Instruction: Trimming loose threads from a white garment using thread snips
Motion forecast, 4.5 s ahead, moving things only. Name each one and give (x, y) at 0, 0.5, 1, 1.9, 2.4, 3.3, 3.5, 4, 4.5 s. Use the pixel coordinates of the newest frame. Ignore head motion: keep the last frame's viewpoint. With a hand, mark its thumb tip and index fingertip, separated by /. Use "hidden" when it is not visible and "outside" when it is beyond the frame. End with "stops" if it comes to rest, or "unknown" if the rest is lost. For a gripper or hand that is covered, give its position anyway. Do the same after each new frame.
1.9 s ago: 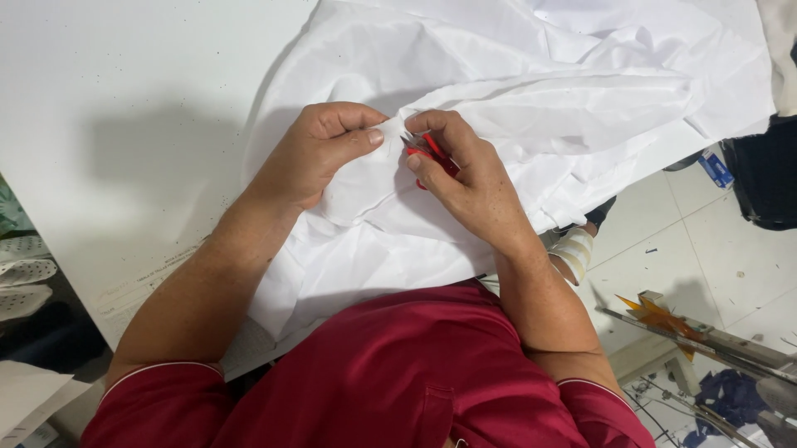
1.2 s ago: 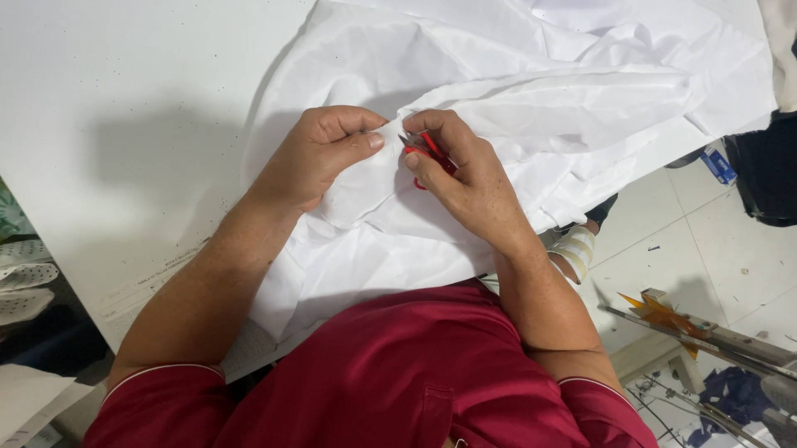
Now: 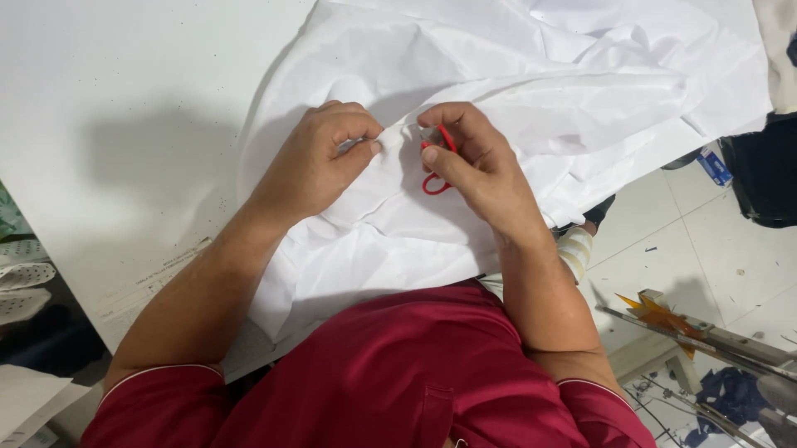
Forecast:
red thread snips: (437, 153) (442, 154) (445, 154) (428, 164) (423, 160) (421, 156) (428, 158) (425, 159) (423, 154)
left hand: (370, 144)/(385, 148) (362, 149)/(386, 143) (339, 149)/(362, 159) (379, 159)/(388, 157) (381, 140)/(384, 156) (383, 135)/(392, 147) stops
right hand: (428, 152)/(424, 118) (421, 162)/(413, 133) (433, 155)/(426, 108) (409, 172)/(404, 145) (406, 168)/(401, 142) (406, 163)/(402, 137) stops

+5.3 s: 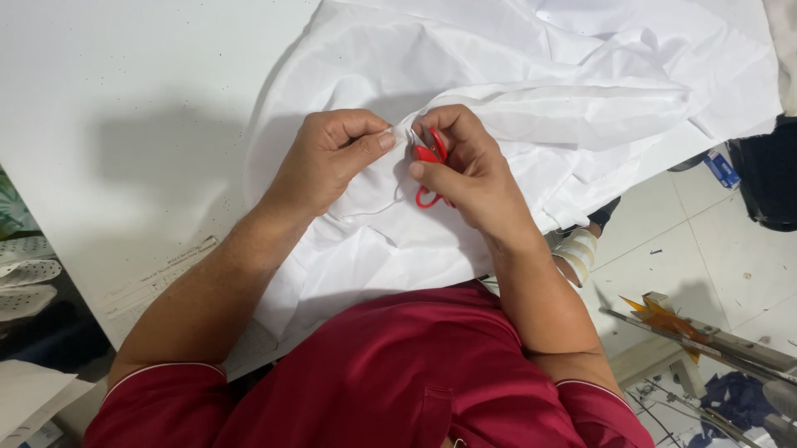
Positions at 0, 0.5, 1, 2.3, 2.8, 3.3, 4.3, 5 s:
red thread snips: (430, 156) (446, 148) (433, 154) (434, 155) (432, 154) (432, 153) (443, 172) (542, 19)
left hand: (394, 135)/(400, 153) (394, 143)/(399, 153) (382, 133)/(386, 154) (383, 136)/(388, 159) (385, 135)/(388, 158) (386, 137)/(397, 155) (385, 125)/(397, 140) (385, 118)/(386, 137)
right hand: (410, 167)/(419, 125) (425, 158)/(435, 120) (413, 160)/(413, 130) (414, 161)/(414, 131) (415, 161)/(417, 128) (414, 160)/(418, 122) (404, 159)/(419, 143) (496, 80)/(482, 83)

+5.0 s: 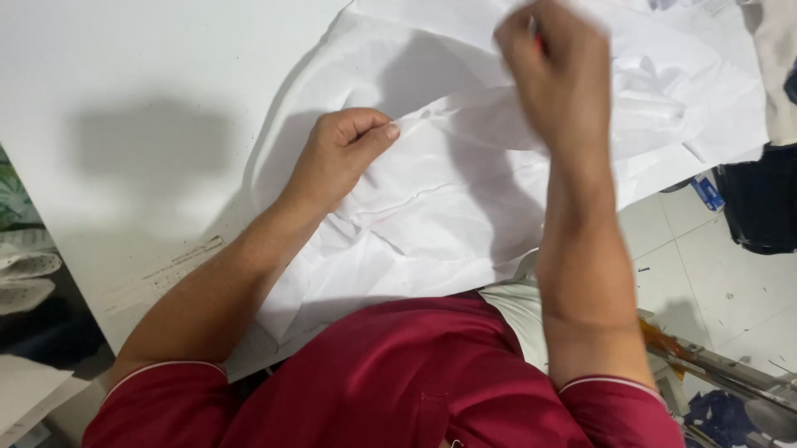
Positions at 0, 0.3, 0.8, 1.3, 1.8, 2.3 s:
red thread snips: (538, 41) (530, 72) (519, 119) (508, 160) (515, 153) (504, 164)
white garment: (461, 144) (481, 133) (457, 154) (466, 154) (444, 164) (439, 166)
left hand: (391, 128)/(391, 147) (400, 135)/(406, 140) (380, 138)/(395, 136) (359, 156)/(377, 163) (376, 169)/(388, 171) (380, 167)/(385, 175)
right hand: (496, 95)/(483, 97) outside (511, 54)/(512, 34) (461, 165)/(467, 147) (475, 144)/(477, 141) (479, 142)/(493, 126)

